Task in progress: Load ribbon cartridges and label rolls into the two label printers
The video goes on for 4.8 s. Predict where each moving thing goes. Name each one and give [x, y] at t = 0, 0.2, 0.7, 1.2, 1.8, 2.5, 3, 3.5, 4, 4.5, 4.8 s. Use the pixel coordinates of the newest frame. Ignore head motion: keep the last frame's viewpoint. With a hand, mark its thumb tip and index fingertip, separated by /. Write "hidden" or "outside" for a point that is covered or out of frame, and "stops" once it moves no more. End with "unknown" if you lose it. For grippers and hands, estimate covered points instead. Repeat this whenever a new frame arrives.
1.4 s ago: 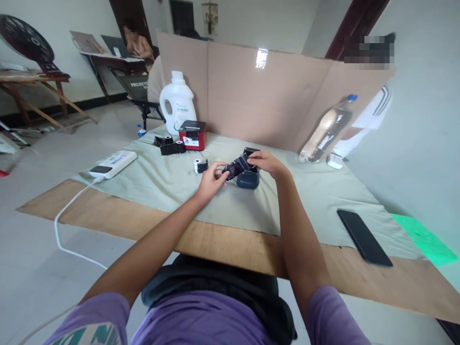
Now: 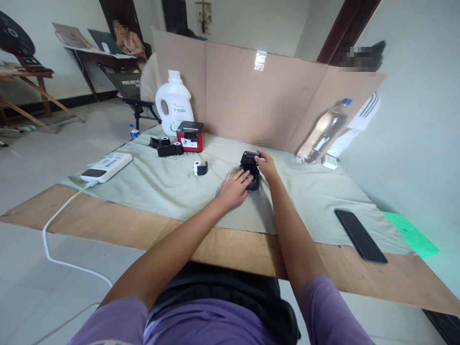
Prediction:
small black label printer: [250, 172] [250, 174] [249, 176] [248, 176] [248, 176] [249, 177] [261, 169] [295, 168] stops
left hand: [247, 190]/[254, 177] [248, 191]/[256, 180] [249, 193]/[255, 182] [245, 194]/[253, 180] [239, 190]/[242, 173] [241, 191]/[241, 173] [256, 178]/[256, 164] [292, 175]/[291, 163] [282, 124]/[278, 121] [176, 128]/[179, 136] [179, 131]/[181, 137]
right hand: [255, 157]/[256, 150] [255, 160]/[253, 157] [252, 167]/[253, 163] [245, 168]/[250, 165] [248, 170]/[252, 171] [258, 175]/[258, 172] [261, 171]/[262, 165] [295, 166]/[300, 164] [294, 160]/[309, 150] [209, 144]/[212, 134] [193, 145]/[204, 128]

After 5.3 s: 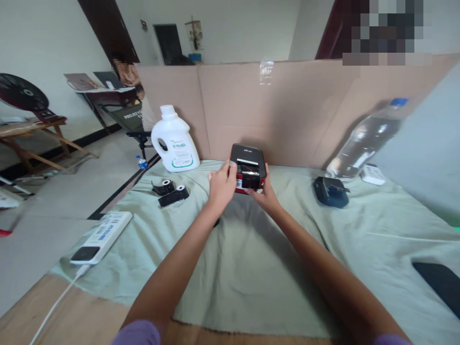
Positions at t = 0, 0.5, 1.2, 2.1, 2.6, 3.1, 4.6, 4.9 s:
red and black label printer: [248, 169] [272, 204] [271, 207] stops
left hand: [233, 166]/[235, 163] [256, 211]/[253, 194] [257, 212]/[253, 197] [259, 206]/[253, 196] [258, 207]/[252, 192] stops
right hand: [244, 189]/[262, 164] [275, 232]/[296, 198] [276, 233]/[295, 199] [276, 232]/[293, 199] [275, 234]/[292, 200] [275, 233]/[292, 198] [278, 199]/[267, 199] [273, 204]/[268, 201]

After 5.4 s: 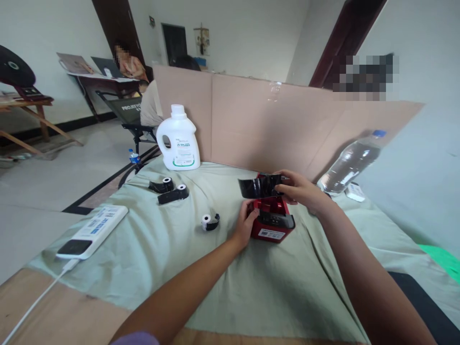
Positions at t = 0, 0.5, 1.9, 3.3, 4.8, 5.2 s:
red and black label printer: [272, 217] [270, 204] [269, 216] [277, 214] stops
black ribbon roll: [267, 185] [207, 173] [200, 177] stops
black ribbon roll: [175, 195] [175, 195] [229, 192] [275, 200] hidden hidden
left hand: [258, 208]/[257, 201] [257, 206]/[257, 197] [259, 209]/[257, 199] [270, 209]/[273, 213] [259, 205]/[257, 192] [259, 203]/[258, 192]
right hand: [276, 187]/[271, 180] [206, 167]/[209, 168] [234, 183]/[228, 173] [293, 177]/[287, 178] [289, 209]/[282, 195] [293, 207]/[284, 195]

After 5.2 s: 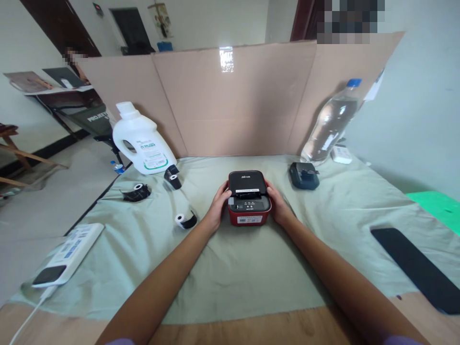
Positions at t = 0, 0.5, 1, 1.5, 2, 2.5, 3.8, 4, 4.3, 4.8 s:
small black label printer: [304, 175] [304, 175] [304, 175] [304, 175] [304, 175] [304, 175] [304, 175] [304, 175] [304, 176] [289, 179]
red and black label printer: [248, 197] [249, 198] [249, 199] [249, 199] [249, 199] [248, 200] [156, 174] stops
black ribbon roll: [172, 178] [172, 178] [172, 178] [170, 182] [150, 208] stops
left hand: [231, 191]/[232, 179] [232, 194]/[231, 181] [195, 177]/[195, 170] [174, 187]/[172, 182] [161, 199]/[151, 199] [232, 198]/[232, 196] [143, 175]/[143, 166] unknown
right hand: [266, 187]/[259, 176] [265, 189]/[258, 176] [265, 190]/[259, 177] [265, 189]/[259, 178] [265, 189]/[260, 177] [264, 214]/[262, 190] [164, 187]/[171, 166] [201, 189]/[203, 172] [299, 177]/[323, 167] [279, 188]/[301, 176]

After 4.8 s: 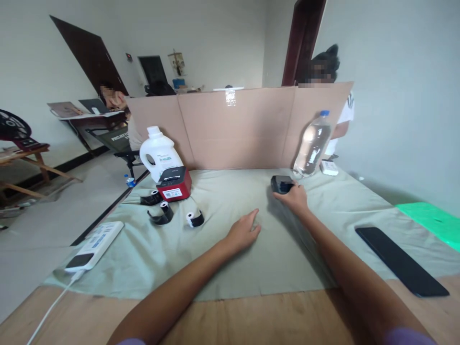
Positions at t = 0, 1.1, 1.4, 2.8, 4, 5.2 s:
small black label printer: [282, 186] [253, 209] [253, 209] [255, 210] [253, 206] [253, 206]
black ribbon roll: hidden hidden hidden [255, 204] [192, 201] [192, 201]
left hand: [259, 225]/[259, 209] [237, 220]/[244, 206] [236, 221]/[244, 208] [237, 218]/[244, 205] [237, 223]/[243, 222] [167, 202]/[170, 204]
right hand: [274, 193]/[292, 183] [244, 219]/[262, 201] [245, 221]/[260, 202] [258, 206]/[255, 204] [188, 188]/[190, 181] [198, 186]/[197, 186]

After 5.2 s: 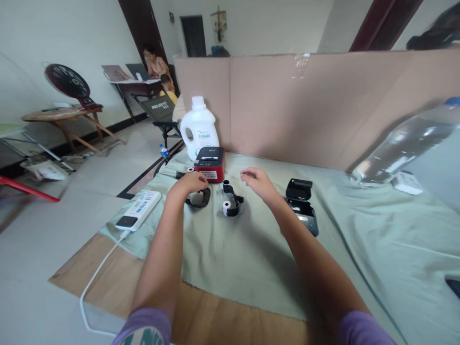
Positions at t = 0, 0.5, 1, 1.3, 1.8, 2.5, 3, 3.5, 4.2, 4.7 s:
small black label printer: [302, 211] [302, 211] [302, 211] [302, 211] [302, 211] [304, 220] [300, 221] [302, 222] [344, 185] [346, 186]
black ribbon roll: [201, 193] [296, 200] [305, 209] [303, 209] [300, 210] [305, 215] hidden hidden hidden hidden
left hand: [206, 185]/[208, 187] [291, 192]/[291, 184] [320, 237]/[294, 214] [316, 238]/[292, 215] [313, 237]/[293, 215] [312, 243]/[312, 243] [312, 247]/[313, 248] [296, 239]/[295, 207] [331, 196]/[334, 172] [332, 196]/[332, 174]
right hand: [242, 176]/[239, 175] [305, 198]/[298, 191] [312, 205]/[309, 200] [307, 202]/[301, 198] [307, 207]/[301, 201] [310, 194]/[305, 191] [305, 207]/[300, 199] [305, 207]/[304, 201] [364, 171]/[344, 181] [365, 178]/[349, 179]

